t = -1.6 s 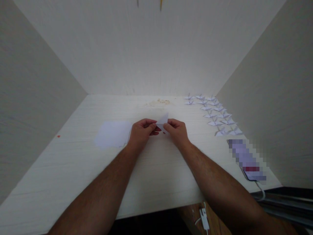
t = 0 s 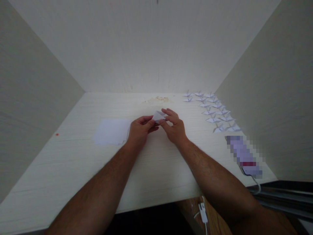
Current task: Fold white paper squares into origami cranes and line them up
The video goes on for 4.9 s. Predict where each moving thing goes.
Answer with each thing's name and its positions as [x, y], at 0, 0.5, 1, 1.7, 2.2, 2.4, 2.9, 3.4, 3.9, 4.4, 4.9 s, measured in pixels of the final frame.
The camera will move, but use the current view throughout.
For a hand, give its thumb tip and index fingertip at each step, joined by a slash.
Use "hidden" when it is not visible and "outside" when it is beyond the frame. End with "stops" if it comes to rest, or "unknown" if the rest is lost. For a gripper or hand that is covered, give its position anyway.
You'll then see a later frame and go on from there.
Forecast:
partly folded white origami paper: [159, 117] [157, 119] [155, 120] [155, 121] [155, 123] [154, 122] [154, 123] [154, 122] [155, 122] [155, 121] [156, 119]
left hand: [157, 120]/[154, 117] [157, 121]/[155, 119] [158, 121]/[155, 119] [159, 122]/[156, 121] [159, 122]/[158, 124] [158, 122]/[157, 125] [158, 123]/[156, 126] [158, 123]/[155, 127] [158, 121]/[154, 126] [150, 117]/[150, 120] [156, 119]/[153, 122]
right hand: [160, 120]/[160, 122] [161, 118]/[161, 120] [160, 120]/[162, 120] [160, 119]/[162, 118] [160, 121]/[161, 122] [160, 121]/[161, 123] [159, 122]/[159, 125] [158, 122]/[159, 125] [159, 121]/[160, 125] [157, 125]/[160, 128] [159, 123]/[162, 127]

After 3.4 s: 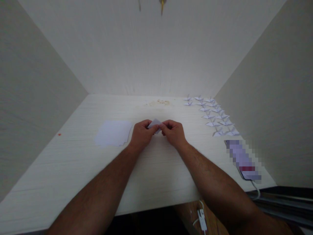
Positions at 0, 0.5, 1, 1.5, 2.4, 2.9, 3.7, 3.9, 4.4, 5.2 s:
partly folded white origami paper: [156, 125] [156, 124] [156, 124] [157, 121] [153, 131] [155, 129] [162, 130] [162, 130] [156, 124] [156, 124]
left hand: [159, 125]/[156, 129] [159, 124]/[155, 128] [152, 119]/[151, 122] [157, 121]/[154, 125] [156, 123]/[154, 123] [155, 123]/[152, 125] [163, 134]/[160, 136] [163, 134]/[156, 139] [159, 125]/[155, 128] [159, 125]/[155, 127]
right hand: [159, 125]/[160, 128] [160, 123]/[161, 127] [159, 127]/[161, 130] [160, 126]/[163, 129] [156, 133]/[160, 136] [159, 130]/[163, 133] [163, 125]/[166, 128] [163, 125]/[166, 128] [159, 126]/[162, 128] [161, 124]/[163, 123]

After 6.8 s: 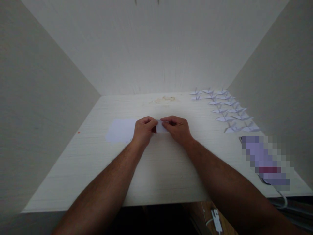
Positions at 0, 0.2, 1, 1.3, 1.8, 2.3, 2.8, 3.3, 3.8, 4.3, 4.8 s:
right hand: [163, 123]/[160, 121] [163, 123]/[160, 122] [163, 122]/[164, 122] [164, 122]/[164, 122] [163, 124]/[162, 122] [163, 126]/[163, 125] [163, 125]/[166, 125] [162, 121]/[165, 123] [164, 123]/[163, 123] [164, 124]/[162, 124] [164, 124]/[165, 123]

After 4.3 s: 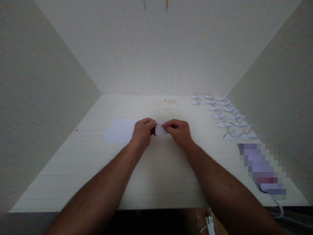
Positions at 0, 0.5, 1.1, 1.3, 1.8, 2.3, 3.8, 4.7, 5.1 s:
left hand: [158, 124]/[156, 126] [157, 123]/[155, 125] [157, 124]/[155, 126] [157, 124]/[156, 126] [157, 123]/[155, 126] [158, 123]/[156, 126] [162, 125]/[159, 127] [162, 123]/[160, 125] [164, 124]/[160, 126]

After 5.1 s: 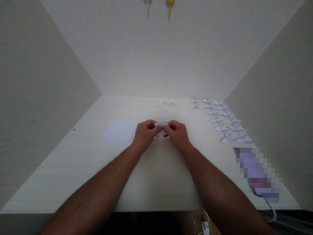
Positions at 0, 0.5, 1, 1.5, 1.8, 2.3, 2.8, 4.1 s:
right hand: [162, 126]/[166, 131] [163, 127]/[164, 131] [164, 128]/[165, 132] [162, 128]/[168, 132] [164, 125]/[167, 130] [163, 127]/[166, 130] [162, 130]/[165, 122] [166, 133]/[166, 131]

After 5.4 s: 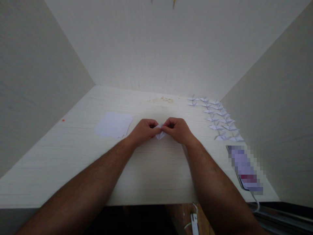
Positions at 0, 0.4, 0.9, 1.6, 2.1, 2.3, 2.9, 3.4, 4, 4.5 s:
partly folded white origami paper: [160, 132] [161, 131] [160, 130] [159, 126] [159, 123] [158, 122] [157, 120] [157, 118] [157, 121] [156, 124]
left hand: [163, 130]/[158, 133] [160, 129]/[158, 131] [160, 130]/[158, 132] [160, 125]/[157, 128] [159, 123]/[156, 125] [159, 122]/[155, 125] [156, 120]/[155, 122] [157, 118]/[154, 122] [162, 123]/[158, 125] [158, 116]/[157, 124]

